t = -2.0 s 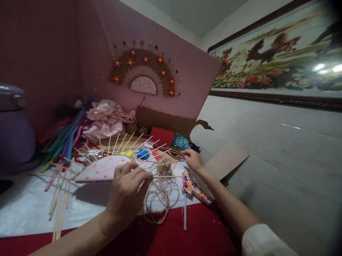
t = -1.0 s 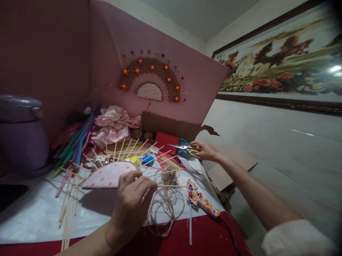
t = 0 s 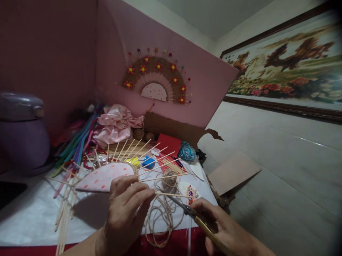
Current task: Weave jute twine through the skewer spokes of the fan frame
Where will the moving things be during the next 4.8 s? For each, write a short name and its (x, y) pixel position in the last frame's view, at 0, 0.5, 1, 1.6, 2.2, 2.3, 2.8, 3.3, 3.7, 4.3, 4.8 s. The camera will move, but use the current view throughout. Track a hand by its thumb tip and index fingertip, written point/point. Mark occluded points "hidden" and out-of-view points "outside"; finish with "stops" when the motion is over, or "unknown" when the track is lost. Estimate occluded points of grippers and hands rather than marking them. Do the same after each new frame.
gold-handled scissors: (191, 212) (188, 213) (189, 215) (188, 212) (188, 213) (187, 213) (186, 213) (184, 215) stops
right hand: (206, 248)/(194, 219) (198, 243)/(191, 220) (203, 248)/(194, 224) (201, 247)/(190, 219) (198, 248)/(189, 219) (194, 245)/(187, 217) (189, 242)/(187, 220) (187, 241)/(188, 229) (195, 245)/(189, 227) (185, 240)/(181, 216) (185, 229)/(182, 220)

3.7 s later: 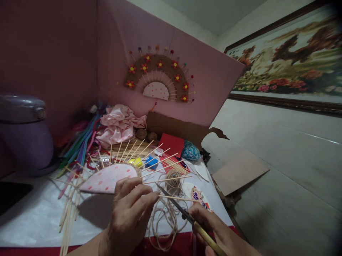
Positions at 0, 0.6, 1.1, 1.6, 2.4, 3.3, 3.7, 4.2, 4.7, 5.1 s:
pink polka-dot fan frame with skewer spokes: (111, 178) (111, 178) (112, 179) (111, 179) (111, 178) (111, 179) (111, 179) (109, 180) (110, 186) (114, 187)
gold-handled scissors: (191, 219) (189, 217) (188, 217) (188, 217) (190, 217) (197, 173) (183, 165) stops
jute twine: (165, 215) (164, 215) (165, 216) (164, 217) (164, 217) (168, 216) (167, 214) (164, 215) (162, 226) (165, 227)
left hand: (152, 197)/(160, 198) (151, 199)/(161, 200) (151, 199)/(162, 199) (151, 199)/(162, 202) (151, 200)/(161, 201) (152, 199)/(161, 201) (152, 199)/(162, 200) (152, 196)/(160, 197) (153, 201)/(159, 205) (156, 204)/(165, 203)
right hand: (201, 252)/(195, 231) (191, 245)/(185, 219) (190, 233)/(187, 223) (189, 227)/(184, 222) (190, 228)/(188, 222) (203, 179)/(201, 174) (185, 166)/(180, 158) (175, 191)/(175, 193) (164, 203)/(162, 201) (165, 205)/(163, 205)

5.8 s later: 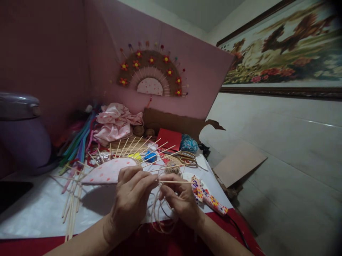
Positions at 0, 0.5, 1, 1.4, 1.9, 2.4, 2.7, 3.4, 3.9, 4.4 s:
pink polka-dot fan frame with skewer spokes: (112, 171) (114, 177) (119, 178) (116, 170) (140, 118) (113, 159) (119, 170) (119, 171) (123, 177) (125, 178)
jute twine: (163, 206) (165, 207) (165, 207) (167, 205) (183, 201) (188, 191) (185, 188) (176, 180) (178, 183) (178, 182)
left hand: (153, 182)/(160, 179) (156, 188)/(167, 188) (143, 199)/(145, 207) (134, 177)/(146, 166) (157, 104)/(153, 98) (141, 136)/(142, 132) (141, 146)/(138, 142) (136, 141)/(132, 143) (147, 143)/(154, 134) (147, 145)/(154, 137)
right hand: (162, 187)/(158, 182) (169, 173)/(166, 172) (170, 173)/(167, 174) (170, 176)/(167, 170) (216, 151)/(210, 154) (222, 124)/(217, 130) (205, 127)/(201, 133) (176, 141)/(179, 146) (184, 143)/(186, 148) (187, 135)/(188, 140)

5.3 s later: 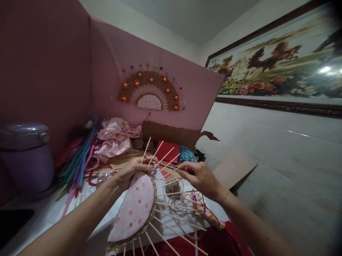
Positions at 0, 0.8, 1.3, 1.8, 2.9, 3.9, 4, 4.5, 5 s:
pink polka-dot fan frame with skewer spokes: (135, 207) (136, 212) (137, 213) (137, 212) (136, 209) (137, 210) (137, 210) (139, 214) (139, 213)
floral hot glue gun: (204, 209) (204, 209) (204, 209) (204, 209) (204, 201) (203, 200) (203, 199) (206, 183) (219, 168)
jute twine: (179, 201) (180, 203) (180, 209) (181, 208) stops
small white dish: hidden hidden hidden hidden (195, 191) (195, 191) (195, 189) (201, 170) (212, 156)
left hand: (154, 170)/(157, 161) (156, 160)/(159, 162) (157, 161)/(162, 161) (156, 161)/(160, 162) (151, 161)/(154, 160) (151, 162)/(154, 161) (151, 162)/(155, 161) (156, 166)/(159, 165) (155, 166)/(158, 165)
right hand: (181, 170)/(180, 174) (181, 174)/(182, 177) (166, 168)/(168, 171) (198, 165)/(197, 172) (209, 209)/(210, 204) (208, 210)/(209, 203) (208, 207)/(208, 200) (210, 193)/(209, 186) (221, 173)/(220, 167)

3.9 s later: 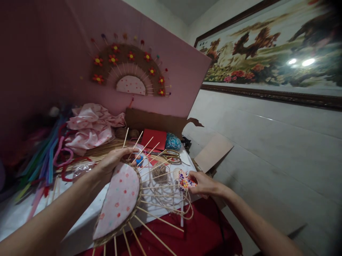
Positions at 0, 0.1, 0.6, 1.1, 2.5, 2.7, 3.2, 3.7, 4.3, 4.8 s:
pink polka-dot fan frame with skewer spokes: (120, 201) (120, 201) (123, 205) (122, 204) (121, 204) (123, 205) (128, 207) (129, 207) (128, 208) (125, 210)
floral hot glue gun: (187, 182) (187, 181) (191, 168) (203, 153) (194, 176) (198, 170) (180, 158) (162, 153) (155, 157) (158, 160)
small white dish: (180, 175) (180, 173) (186, 156) (196, 141) (173, 180) stops
left hand: (135, 151)/(138, 150) (135, 152)/(139, 150) (140, 156)/(143, 154) (139, 156)/(142, 154) (138, 155)/(141, 154) (139, 155)/(141, 155) (146, 155)/(149, 156) (148, 157)/(150, 158) (147, 158)/(148, 159) (135, 151)/(134, 150)
right hand: (192, 190)/(193, 184) (191, 188)/(192, 182) (194, 175)/(193, 169) (203, 156)/(203, 151) (190, 182)/(192, 179) (195, 174)/(196, 177) (177, 162)/(177, 182) (163, 157)/(162, 172) (169, 153)/(160, 166) (172, 155)/(161, 166)

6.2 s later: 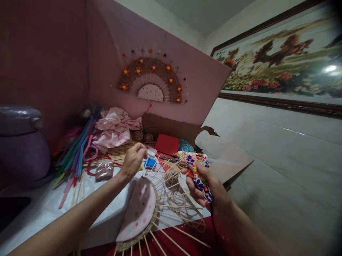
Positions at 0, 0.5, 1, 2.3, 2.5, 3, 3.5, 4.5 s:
floral hot glue gun: (196, 166) (199, 169) (203, 163) (197, 172) (197, 172) (197, 173) (192, 178) (199, 176)
left hand: (145, 149)/(146, 154) (141, 143)/(145, 149) (152, 148)/(146, 155) (152, 146)/(142, 159) (154, 148)/(144, 162) (174, 170)/(171, 174) (180, 177)/(176, 182) (169, 168)/(161, 173)
right hand: (195, 163)/(184, 170) (199, 164)/(189, 170) (205, 161)/(194, 166) (205, 171)/(190, 178) (206, 168)/(189, 175) (204, 169)/(188, 175) (200, 175)/(184, 184) (205, 169)/(195, 184)

